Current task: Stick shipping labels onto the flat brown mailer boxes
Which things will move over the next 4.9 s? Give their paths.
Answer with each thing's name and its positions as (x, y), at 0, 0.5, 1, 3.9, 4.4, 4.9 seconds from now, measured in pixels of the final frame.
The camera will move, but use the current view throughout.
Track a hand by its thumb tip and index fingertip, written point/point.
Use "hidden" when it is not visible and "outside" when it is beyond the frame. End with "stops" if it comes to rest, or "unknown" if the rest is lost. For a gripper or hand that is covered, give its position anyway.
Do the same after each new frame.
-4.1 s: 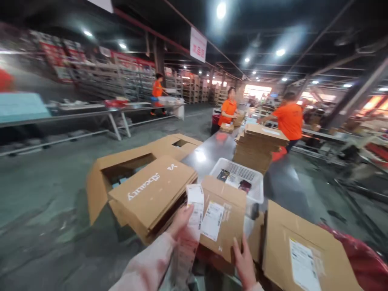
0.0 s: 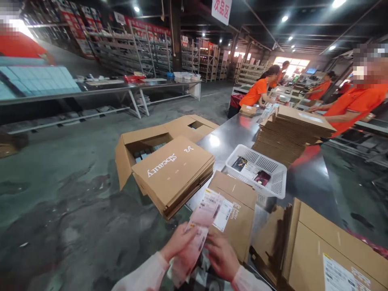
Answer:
strip of shipping labels: (198, 230) (206, 204) (247, 265) (213, 256) (213, 245) (196, 243)
flat brown mailer box: (230, 213) (254, 216) outside hidden hidden hidden
left hand: (200, 226)/(201, 227) (208, 204)/(210, 204) (240, 272)/(237, 253) (216, 243)/(208, 250) (216, 252)/(216, 248) (196, 247)/(200, 250)
right hand: (212, 246)/(209, 233) (283, 260)/(287, 244) (263, 288)/(253, 259) (216, 244)/(219, 241) (223, 212)/(225, 214) (206, 249)/(204, 232)

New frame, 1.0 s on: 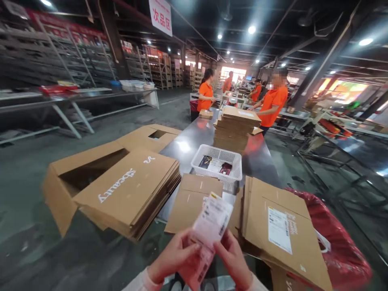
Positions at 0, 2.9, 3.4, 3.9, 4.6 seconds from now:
strip of shipping labels: (208, 233) (182, 242) (186, 236) (169, 241) (174, 192)
flat brown mailer box: hidden (192, 200) (192, 200) (192, 200) (216, 191)
left hand: (200, 239)/(201, 228) (183, 230)/(179, 240) (188, 239)/(190, 238) (168, 243)/(175, 247) (176, 194)/(179, 197)
right hand: (218, 241)/(215, 228) (183, 230)/(187, 228) (193, 205)/(195, 206) (182, 244)/(178, 230) (242, 217)/(251, 207)

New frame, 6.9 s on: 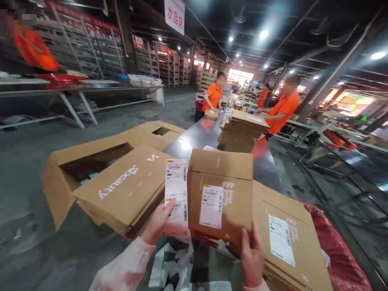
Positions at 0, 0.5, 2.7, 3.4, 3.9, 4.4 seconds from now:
strip of shipping labels: (176, 198) (212, 247) (173, 220) (176, 238) (180, 231) (181, 228)
flat brown mailer box: (219, 198) (290, 248) hidden hidden hidden hidden
left hand: (177, 199)/(182, 204) (203, 250)/(207, 244) (172, 216)/(178, 202) (182, 225)/(182, 229) (175, 236)/(178, 239) unknown
right hand: (247, 233)/(255, 221) (221, 263)/(218, 238) (307, 251)/(316, 245) (180, 224)/(183, 226) (198, 194)/(201, 195) (199, 228)/(201, 223)

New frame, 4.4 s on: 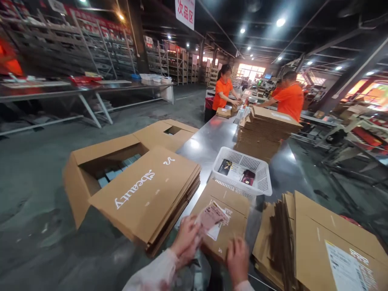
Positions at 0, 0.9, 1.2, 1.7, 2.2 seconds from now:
strip of shipping labels: (206, 251) (216, 254) (220, 279) (208, 260) (187, 262)
flat brown mailer box: (223, 218) (347, 261) stops
right hand: (224, 247)/(224, 239) outside/(348, 279) (220, 275)/(213, 265) (216, 226)/(217, 229) (198, 241)/(199, 220)

